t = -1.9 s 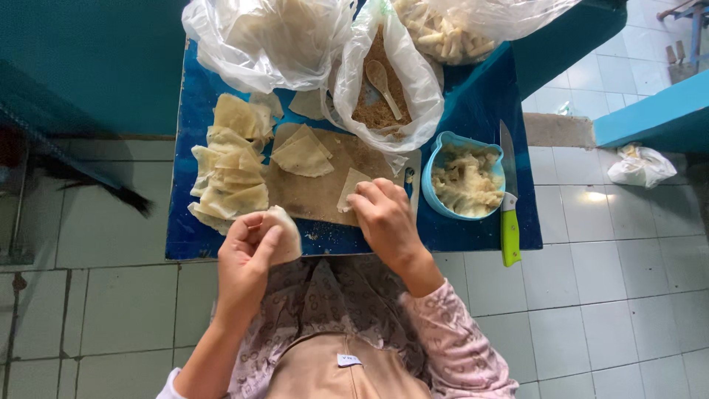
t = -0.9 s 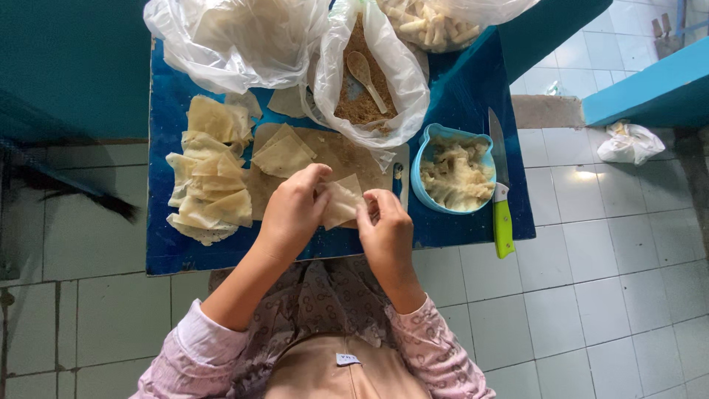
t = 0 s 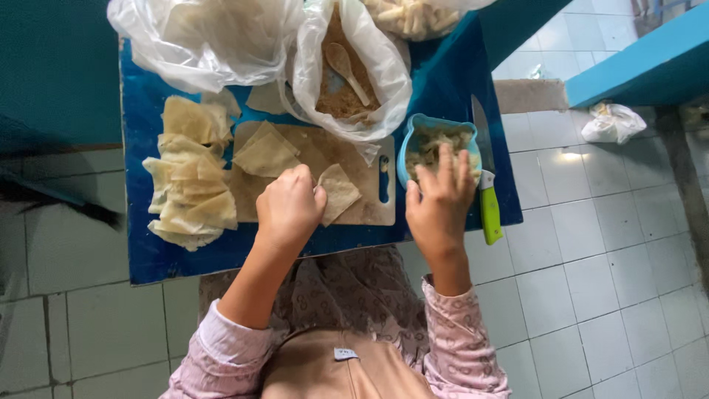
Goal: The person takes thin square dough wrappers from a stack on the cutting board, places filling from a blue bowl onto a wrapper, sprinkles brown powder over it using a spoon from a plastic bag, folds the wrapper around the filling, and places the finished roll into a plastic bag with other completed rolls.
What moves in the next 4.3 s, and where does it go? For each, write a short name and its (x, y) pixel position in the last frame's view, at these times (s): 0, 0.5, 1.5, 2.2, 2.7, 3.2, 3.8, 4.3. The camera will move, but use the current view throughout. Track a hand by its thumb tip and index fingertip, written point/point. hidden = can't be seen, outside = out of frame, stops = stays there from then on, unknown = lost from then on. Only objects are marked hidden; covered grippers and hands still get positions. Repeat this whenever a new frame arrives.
white plastic spoon: (345, 69) (345, 69) (345, 69) (349, 73) (358, 98) (354, 177) (339, 207) (370, 87)
left hand: (319, 188)/(306, 186) (318, 188)/(307, 172) (315, 194)/(300, 194) (317, 201)/(310, 200) (311, 198)/(305, 194) (305, 198)/(298, 197) (312, 198)/(305, 197) (323, 200)/(319, 198)
right hand: (410, 185)/(420, 169) (406, 186)/(415, 172) (430, 233)/(423, 212) (371, 97)/(375, 91) (390, 100)/(383, 98) (398, 180)/(388, 177) (361, 253)/(353, 235) (352, 175)/(360, 171)

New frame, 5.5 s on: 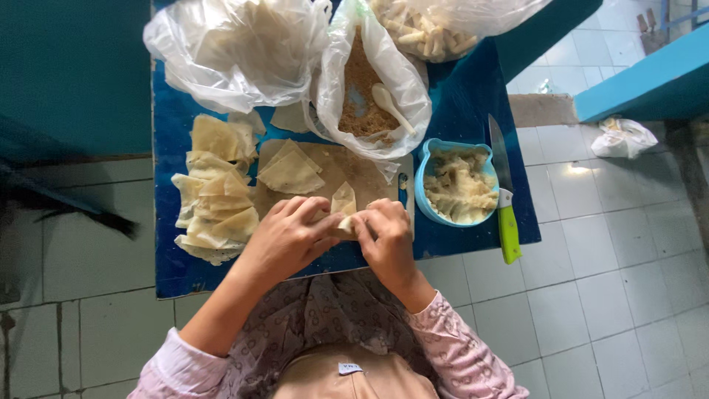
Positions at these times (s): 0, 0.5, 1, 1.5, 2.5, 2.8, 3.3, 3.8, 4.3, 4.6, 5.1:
thin dough wrapper: (345, 211) (343, 207) (343, 200) (346, 198) (345, 195) (348, 188) (339, 182) (326, 194) hidden hidden hidden
left hand: (331, 242)/(336, 218) (333, 228)/(334, 217) (337, 208)/(330, 202) (330, 215)/(332, 205) (330, 219)/(337, 195) (330, 208)/(338, 176) (265, 202)/(260, 161) (252, 194)/(233, 155) (201, 204)/(166, 172) (213, 203)/(200, 190) (219, 207)/(210, 195)
right hand: (354, 218)/(357, 215) (349, 215)/(354, 211) (347, 212)/(353, 208) (348, 214)/(349, 206) (352, 213)/(349, 198) (361, 208)/(357, 178) (346, 192)/(348, 177) (332, 204)/(334, 194) (486, 14)/(489, 21) (352, 68)/(351, 73) (272, 190)/(272, 185)

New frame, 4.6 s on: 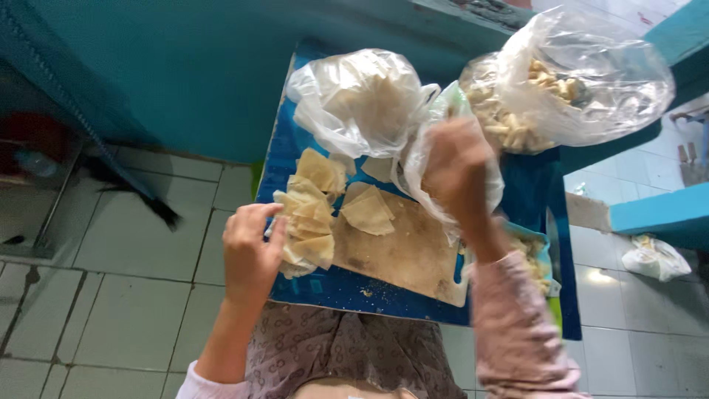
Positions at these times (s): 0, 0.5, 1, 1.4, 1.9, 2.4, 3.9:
thin dough wrapper: hidden (322, 221) (348, 246) (350, 241) (345, 254) (342, 245) (276, 245)
left hand: (284, 221)/(277, 207) (291, 226)/(287, 214) (336, 242)/(338, 237) (336, 243)/(343, 237) (334, 247)/(330, 239) (328, 238)/(326, 234) (287, 256)/(295, 248)
right hand: (439, 141)/(437, 144) (334, 223)/(335, 218) (354, 247)/(349, 236) (366, 237)/(368, 229) (359, 256)/(353, 229) (349, 253)/(348, 249) (320, 229)/(323, 224)

